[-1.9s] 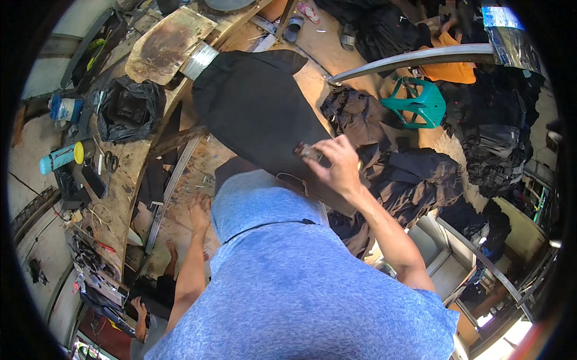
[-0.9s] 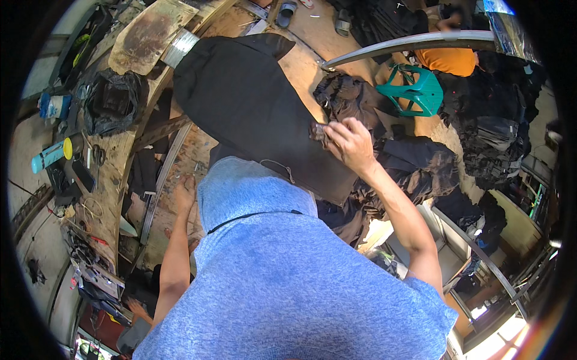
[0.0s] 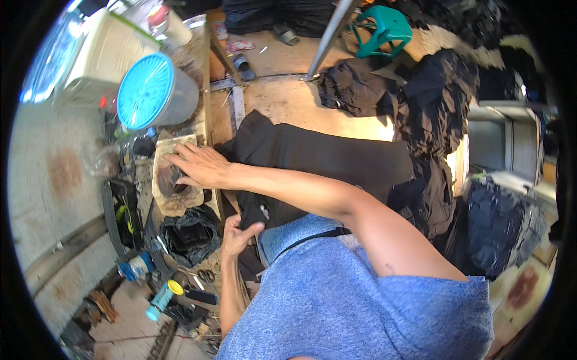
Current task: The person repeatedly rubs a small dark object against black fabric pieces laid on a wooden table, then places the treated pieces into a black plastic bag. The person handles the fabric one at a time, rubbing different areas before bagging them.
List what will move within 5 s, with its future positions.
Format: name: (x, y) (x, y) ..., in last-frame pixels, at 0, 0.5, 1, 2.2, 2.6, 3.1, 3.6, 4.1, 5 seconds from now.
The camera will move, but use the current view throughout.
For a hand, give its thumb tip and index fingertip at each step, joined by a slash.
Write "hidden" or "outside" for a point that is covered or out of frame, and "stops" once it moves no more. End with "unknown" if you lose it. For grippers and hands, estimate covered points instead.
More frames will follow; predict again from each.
black trousers: (302, 160) (311, 162) (337, 159) (392, 104) (361, 94) stops
black trousers: hidden hidden hidden (389, 232) (378, 231) (430, 232) (413, 177) (309, 166) (297, 158)
left hand: (261, 224)/(258, 214) (216, 145)/(217, 140) (276, 155)/(276, 146) (341, 62)/(332, 59) (369, 99)/(366, 89) (408, 242)/(418, 223) (406, 213)/(393, 205) (288, 204)/(279, 191) (256, 210)/(245, 191)
right hand: (181, 183)/(168, 158) (402, 177)/(394, 185) (406, 158)/(397, 162) (387, 219)/(389, 218) (386, 226)/(387, 224) (439, 247)/(439, 243) (407, 136)/(407, 140) (239, 126)/(241, 117) (411, 164)/(400, 169)

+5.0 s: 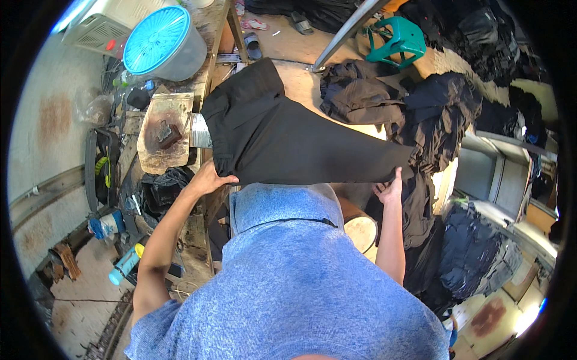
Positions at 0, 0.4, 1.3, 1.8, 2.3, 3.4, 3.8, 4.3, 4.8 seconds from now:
black trousers: (288, 139) (291, 137) (280, 116) (263, 106) (292, 147) (295, 138) (291, 136) (290, 144) (283, 149)
black sponge block: (138, 98) (138, 98) (138, 98) (132, 100) (268, 127) (262, 167) (266, 142) (280, 103) (284, 106)
left hand: (239, 182)/(230, 162) (241, 168)/(230, 152) (278, 139)/(260, 114) (278, 145)/(270, 127) (283, 103)/(273, 99) (286, 83)/(278, 80) (287, 82)/(279, 78) (285, 80)/(275, 74) (281, 83)/(268, 77)
right hand: (400, 169)/(387, 172) (393, 169)/(385, 172) (165, 144)/(161, 130) (137, 115)/(133, 108) (270, 139)/(269, 113) (257, 167)/(253, 142) (257, 140)/(262, 118) (275, 121)/(282, 101) (276, 127)/(281, 107)

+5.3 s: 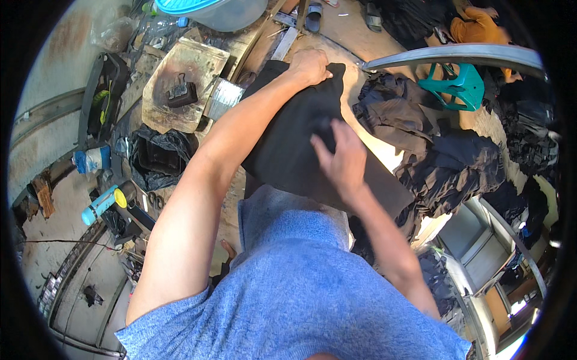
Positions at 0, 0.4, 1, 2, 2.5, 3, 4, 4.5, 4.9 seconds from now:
black trousers: (302, 144) (308, 146) (300, 135) (302, 145) (303, 153) (312, 172) (329, 204) (310, 232) (185, 231)
black sponge block: (325, 133) (342, 121) (322, 171) (329, 175) (344, 163) (363, 150) (378, 172) (383, 187) (227, 92)
left hand: (330, 77)/(319, 68) (329, 77)/(318, 66) (281, 168)/(253, 168) (321, 199)/(312, 180) (321, 199)/(308, 179) (341, 209)/(334, 198) (336, 210)/(332, 200) (341, 209)/(336, 193) (287, 188)/(284, 180)
right hand: (313, 144)/(329, 128) (327, 133)/(345, 120) (322, 179)/(326, 157) (321, 173)/(334, 153) (337, 166)/(347, 145) (357, 164)/(365, 144) (379, 184)/(380, 166) (381, 196)/(381, 177) (230, 108)/(229, 78)

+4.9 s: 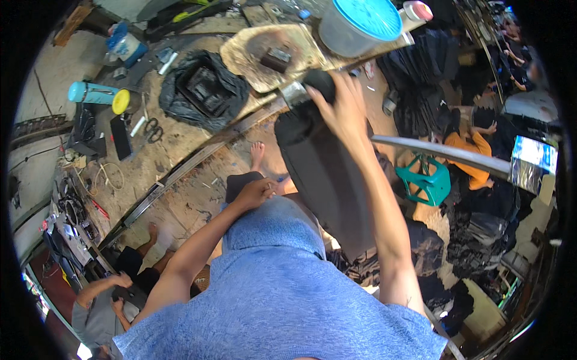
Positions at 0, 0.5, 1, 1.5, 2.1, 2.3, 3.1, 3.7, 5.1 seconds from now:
brown pad with binder clip: (276, 58) (287, 59) (214, 88) (300, 63) (293, 56) (293, 56) (293, 56) (293, 56) (357, 175)
black sponge block: (318, 85) (251, 28) stops
black plastic bag lining a tub: (204, 90) (204, 90) (204, 90) (198, 87) (217, 92) (210, 96) (213, 98) (218, 86) (204, 84)
left hand: (274, 194)/(273, 187) (216, 209)/(216, 207) (219, 183)/(218, 178) (242, 95)/(237, 81) (205, 70)/(208, 57) (214, 74)/(215, 62) (189, 114)/(207, 60) (194, 93)/(203, 45) (307, 99)/(295, 96)
right hand: (311, 97)/(326, 79) (281, 50)/(298, 32) (208, 96)/(217, 80) (292, 64)/(314, 58) (263, 77)/(276, 62) (224, 114)/(234, 90) (228, 134)/(257, 96) (228, 124)/(252, 94) (360, 178)/(358, 173)

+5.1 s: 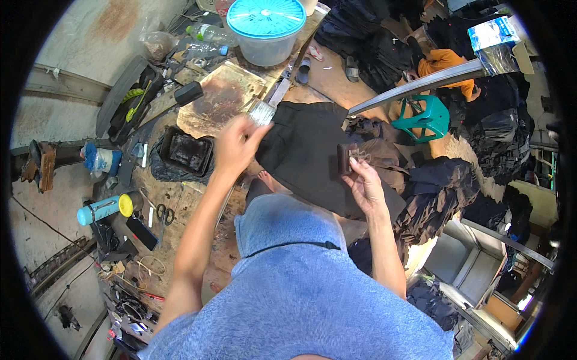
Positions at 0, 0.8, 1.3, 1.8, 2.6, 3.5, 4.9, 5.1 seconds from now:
black trousers: (316, 157) (318, 160) (319, 164) (323, 160) (321, 166) (321, 166) (317, 182) (311, 173)
brown pad with binder clip: (346, 159) (303, 160) (306, 184) (314, 191) (357, 146) (378, 200) (223, 109) (223, 109)
left hand: (265, 124)/(255, 127) (326, 124)/(316, 120) (326, 121)/(314, 117) (324, 120)/(308, 114) (253, 236)/(251, 234) (259, 255)/(258, 254) (272, 149)/(275, 156) (279, 111)/(281, 113)
right hand: (351, 159)/(348, 155) (304, 165)/(307, 154) (313, 184)/(312, 174) (324, 189)/(325, 178) (354, 151)/(361, 141) (379, 205)/(378, 193) (307, 128)/(314, 128) (395, 201)/(390, 206)

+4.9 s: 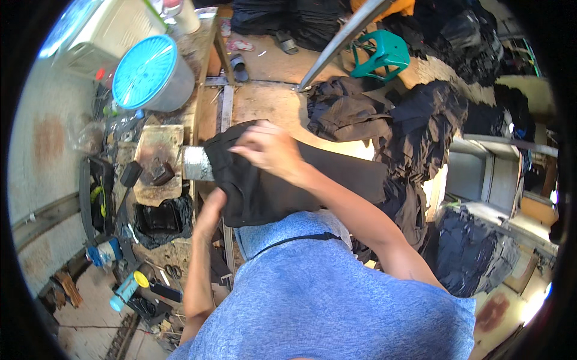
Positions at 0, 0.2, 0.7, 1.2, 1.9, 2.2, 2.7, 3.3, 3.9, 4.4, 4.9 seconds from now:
black trousers: (288, 180) (281, 172) (292, 167) (304, 165) (392, 114) (357, 95) (354, 112) stops
black trousers: hidden hidden (331, 253) (331, 253) (331, 253) (330, 253) (324, 255) (332, 258) (397, 221) (366, 175) (286, 168)
left hand: (219, 184)/(231, 183) (211, 143)/(217, 140) (246, 152)/(242, 141) (325, 171)/(321, 163) (437, 118)/(438, 121) (349, 88)/(341, 79) (368, 131)/(370, 119) (370, 224)/(375, 216) (386, 237)/(393, 229) (368, 209)/(352, 199) (257, 197)/(240, 192)
right hand: (235, 153)/(244, 147) (373, 169)/(370, 174) (379, 179)/(372, 181) (397, 190)/(388, 193) (354, 251)/(349, 253) (350, 246)/(357, 254) (340, 250)/(346, 255) (355, 261)/(359, 264) (417, 211)/(424, 204) (333, 121)/(337, 125) (223, 131)/(228, 113)

